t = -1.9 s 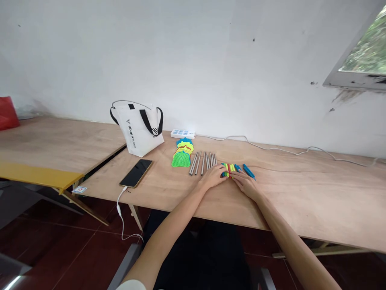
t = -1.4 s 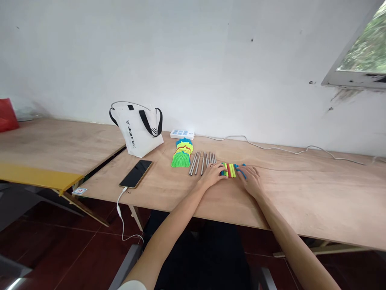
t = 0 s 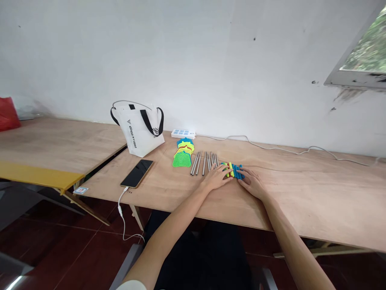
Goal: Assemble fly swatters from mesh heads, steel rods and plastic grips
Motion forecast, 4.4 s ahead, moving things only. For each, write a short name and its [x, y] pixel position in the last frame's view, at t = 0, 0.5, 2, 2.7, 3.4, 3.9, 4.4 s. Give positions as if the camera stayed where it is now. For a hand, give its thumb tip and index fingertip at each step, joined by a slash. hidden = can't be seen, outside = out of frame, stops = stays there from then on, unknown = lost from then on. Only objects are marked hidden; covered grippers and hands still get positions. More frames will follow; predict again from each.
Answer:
row of coloured plastic grips: [233, 170] [233, 170] [230, 169] [228, 168] [227, 168] [228, 168] [222, 165]
left hand: [233, 178]/[234, 171] [233, 178]/[233, 173] [228, 173]/[225, 170] [213, 171]/[207, 164] [220, 175]/[219, 165] [219, 174]/[219, 164] [214, 171]/[214, 162]
right hand: [239, 179]/[236, 172] [238, 179]/[234, 173] [237, 176]/[233, 172] [234, 173]/[232, 167] [219, 171]/[219, 161] [219, 171]/[218, 162] [213, 168]/[213, 160]

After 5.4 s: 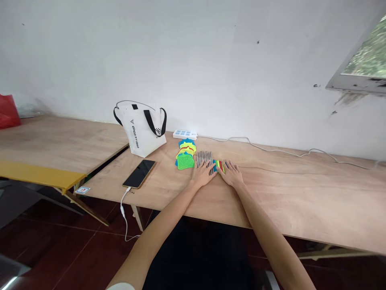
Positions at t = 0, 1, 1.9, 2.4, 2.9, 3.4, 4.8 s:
left hand: [217, 172]/[216, 164] [219, 171]/[213, 166] [206, 175]/[205, 167] [201, 177]/[201, 167] [202, 175]/[201, 168] [202, 175]/[203, 169] [206, 174]/[206, 170]
right hand: [218, 168]/[222, 161] [217, 167]/[221, 161] [217, 168]/[220, 160] [212, 175]/[209, 166] [210, 175]/[207, 171] stops

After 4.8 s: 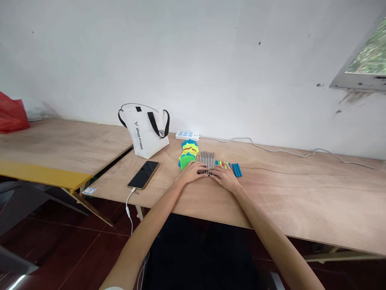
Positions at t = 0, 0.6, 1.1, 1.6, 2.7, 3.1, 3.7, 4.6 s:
left hand: [209, 175]/[209, 171] [207, 176]/[207, 168] [207, 175]/[207, 168] [204, 175]/[202, 165] stops

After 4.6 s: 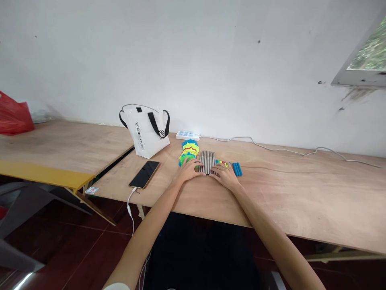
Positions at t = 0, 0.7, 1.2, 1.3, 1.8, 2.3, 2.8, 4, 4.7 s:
left hand: [206, 173]/[204, 167] [206, 173]/[204, 165] [205, 172]/[203, 166] [205, 172]/[203, 166] [204, 172]/[202, 166] [203, 172]/[203, 167] [203, 172]/[203, 168] [202, 167]/[200, 165] [200, 165]/[198, 167]
right hand: [210, 174]/[210, 171] [210, 174]/[210, 170] [212, 173]/[211, 170] [212, 173]/[211, 170] [214, 172]/[212, 170] [222, 166]/[217, 162] [225, 164]/[221, 162] [216, 171]/[214, 170] [216, 184]/[210, 181]

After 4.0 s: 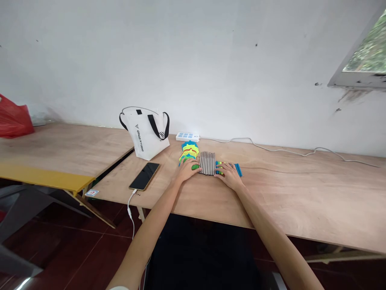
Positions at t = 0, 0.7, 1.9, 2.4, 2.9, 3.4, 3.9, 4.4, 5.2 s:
left hand: [202, 168]/[200, 167] [200, 167]/[198, 168] [203, 188]/[205, 185] stops
right hand: [216, 173]/[214, 171] [216, 186]/[210, 182] [236, 179]/[237, 169] [237, 179]/[237, 170] [237, 186]/[235, 178] [226, 190]/[222, 191] [226, 190]/[222, 190] [226, 190]/[222, 191] [221, 192]/[218, 191]

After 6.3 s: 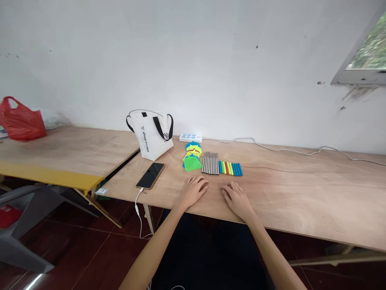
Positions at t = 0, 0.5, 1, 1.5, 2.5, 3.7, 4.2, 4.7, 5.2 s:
pair of steel rods: hidden hidden hidden hidden hidden hidden [217, 164] [219, 181] [221, 184]
left hand: [207, 187]/[210, 184] [208, 187]/[210, 184] [208, 187]/[210, 184] [208, 187]/[210, 184] [207, 187]/[210, 184] [202, 182]/[201, 175] [194, 164]/[182, 159] [193, 166]/[183, 158] [192, 166]/[184, 155]
right hand: [224, 191]/[221, 190] [225, 192]/[221, 190] [224, 191]/[221, 190] [224, 191]/[221, 190] [224, 191]/[221, 190] [223, 190]/[219, 188] [219, 183]/[214, 176] [223, 201]/[221, 197] [224, 198]/[224, 197]

